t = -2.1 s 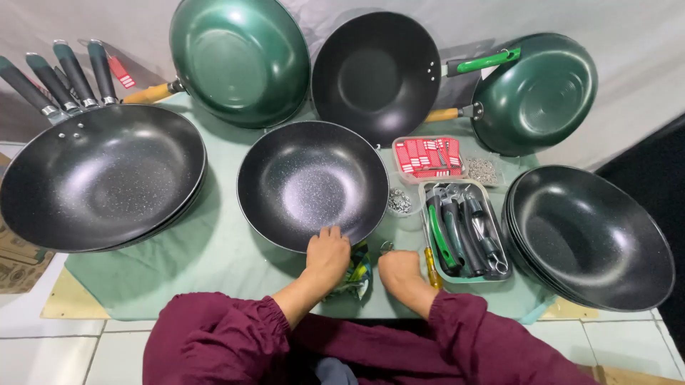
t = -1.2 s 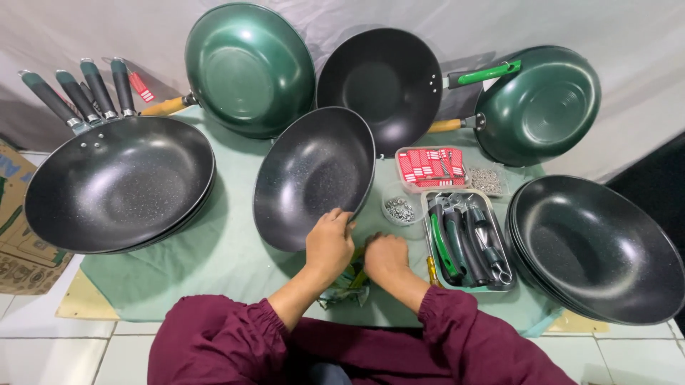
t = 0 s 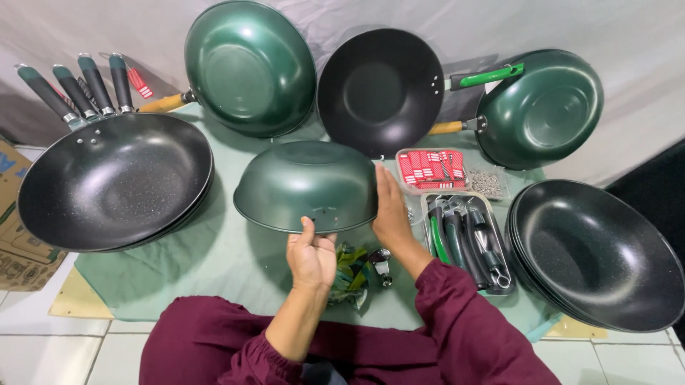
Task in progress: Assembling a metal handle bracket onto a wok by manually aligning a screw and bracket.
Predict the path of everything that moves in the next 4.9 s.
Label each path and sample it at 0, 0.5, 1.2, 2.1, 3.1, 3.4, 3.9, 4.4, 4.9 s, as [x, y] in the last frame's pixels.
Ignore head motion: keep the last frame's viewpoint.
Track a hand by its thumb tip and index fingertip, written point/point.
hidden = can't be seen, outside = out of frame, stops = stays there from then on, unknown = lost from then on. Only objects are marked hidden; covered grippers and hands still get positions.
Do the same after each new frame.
green wok without a handle: [307, 186] [317, 189] [318, 186] [321, 192] [317, 185] stops
metal handle bracket: [382, 266] [382, 266] hidden hidden [371, 206] [369, 196] [367, 193] stops
left hand: [300, 218]/[303, 208] [321, 227]/[337, 235] [319, 223]/[333, 233] [326, 237]/[338, 244] [318, 223]/[324, 229] [331, 231]/[330, 226] stops
right hand: [379, 206]/[377, 165] [387, 211]/[390, 185] [375, 266]/[380, 264] [377, 249]/[383, 246] [389, 209]/[383, 206] [387, 202]/[380, 199] [382, 201]/[378, 196] stops

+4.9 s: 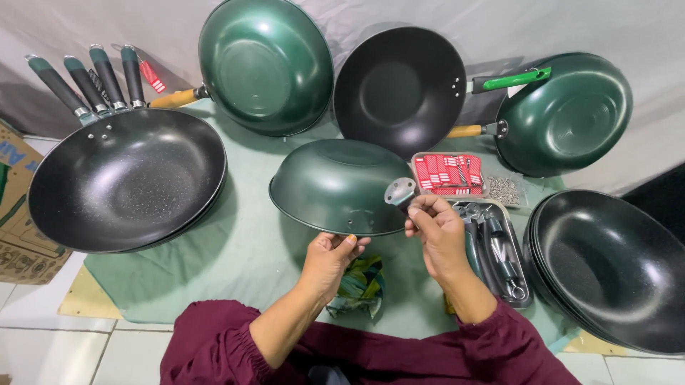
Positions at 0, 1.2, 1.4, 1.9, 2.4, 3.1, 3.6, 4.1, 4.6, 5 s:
metal handle bracket: [402, 196] [356, 228] [355, 228] [358, 234] [359, 232] [385, 209] [359, 227] [359, 228] [360, 229] [382, 211]
right hand: [409, 209]/[412, 204] [349, 241]/[352, 249] [348, 249]/[348, 248] [362, 268]/[366, 235] [357, 264]/[353, 248] [383, 231]/[388, 220] [358, 254]/[355, 244] [359, 256]/[355, 246] [358, 258]/[354, 246] [378, 236]/[382, 226]

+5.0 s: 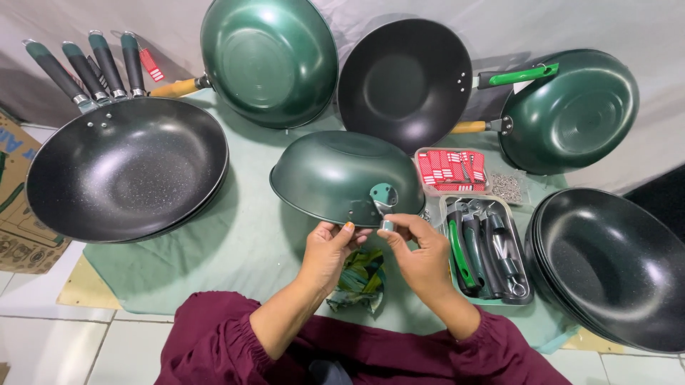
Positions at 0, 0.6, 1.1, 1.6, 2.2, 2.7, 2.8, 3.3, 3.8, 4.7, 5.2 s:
metal handle bracket: [383, 203] [361, 220] [363, 219] [365, 217] [360, 220] [379, 205] [370, 210] [360, 219] [374, 208] [363, 219] [361, 219]
right hand: [378, 229]/[383, 219] [361, 249]/[358, 236] [359, 248]/[359, 236] [364, 245]/[364, 235] [357, 250]/[356, 239] [375, 231]/[378, 221] [368, 237]/[370, 227] [358, 247]/[357, 237] [373, 241]/[376, 225] [363, 255]/[362, 238] [361, 256]/[359, 240]

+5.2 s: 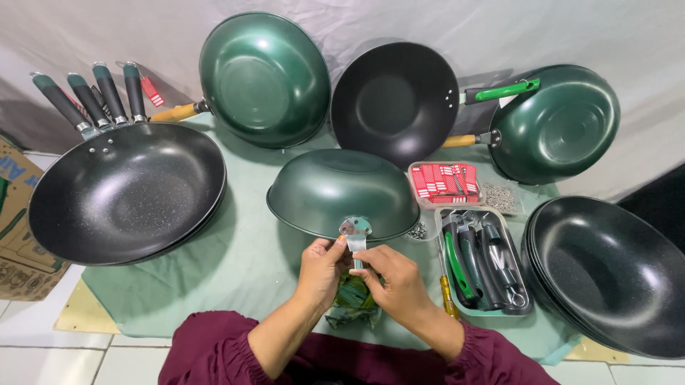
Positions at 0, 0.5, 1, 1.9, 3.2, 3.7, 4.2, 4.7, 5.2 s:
metal handle bracket: [356, 236] [379, 219] [357, 235] [369, 226] [373, 224] [358, 234] [359, 236] [376, 222] [359, 236]
right hand: [358, 273]/[356, 257] [378, 253]/[381, 236] [361, 271]/[359, 253] [369, 257]/[371, 241] [367, 250]/[372, 241] [354, 261]/[354, 252] [355, 263]/[354, 252] [372, 247]/[376, 239] [356, 263]/[356, 252]

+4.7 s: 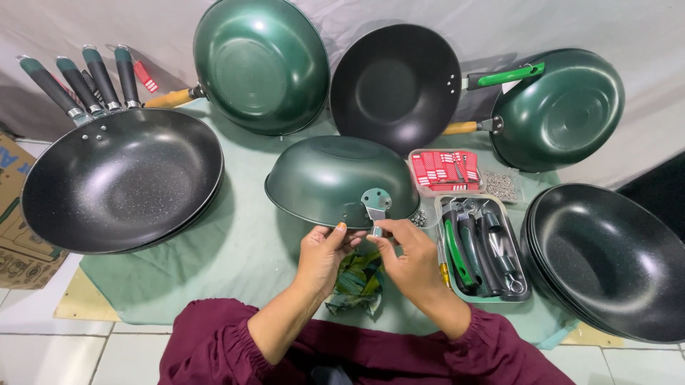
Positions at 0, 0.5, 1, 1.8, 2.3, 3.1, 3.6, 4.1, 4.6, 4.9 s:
metal handle bracket: [376, 209] [358, 223] [355, 225] [372, 212] [355, 225] [356, 223] [356, 226] [353, 227] stops
right hand: [371, 234]/[375, 225] [355, 251]/[354, 239] [353, 252]/[352, 241] [369, 239]/[372, 228] [353, 254]/[352, 243] [352, 251]/[353, 241] [353, 254]/[351, 243] [350, 253]/[347, 243] stops

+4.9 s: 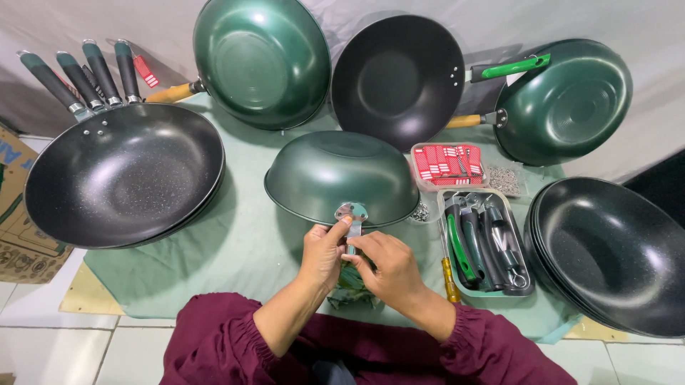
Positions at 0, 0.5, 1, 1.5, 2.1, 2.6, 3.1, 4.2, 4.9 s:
right hand: [348, 251]/[345, 239] [348, 250]/[346, 239] [345, 251]/[345, 241] [343, 253]/[344, 241] [343, 252]/[344, 241] [343, 251]/[344, 239] [345, 250]/[344, 238] [353, 259]/[354, 239] [444, 175]/[442, 174]

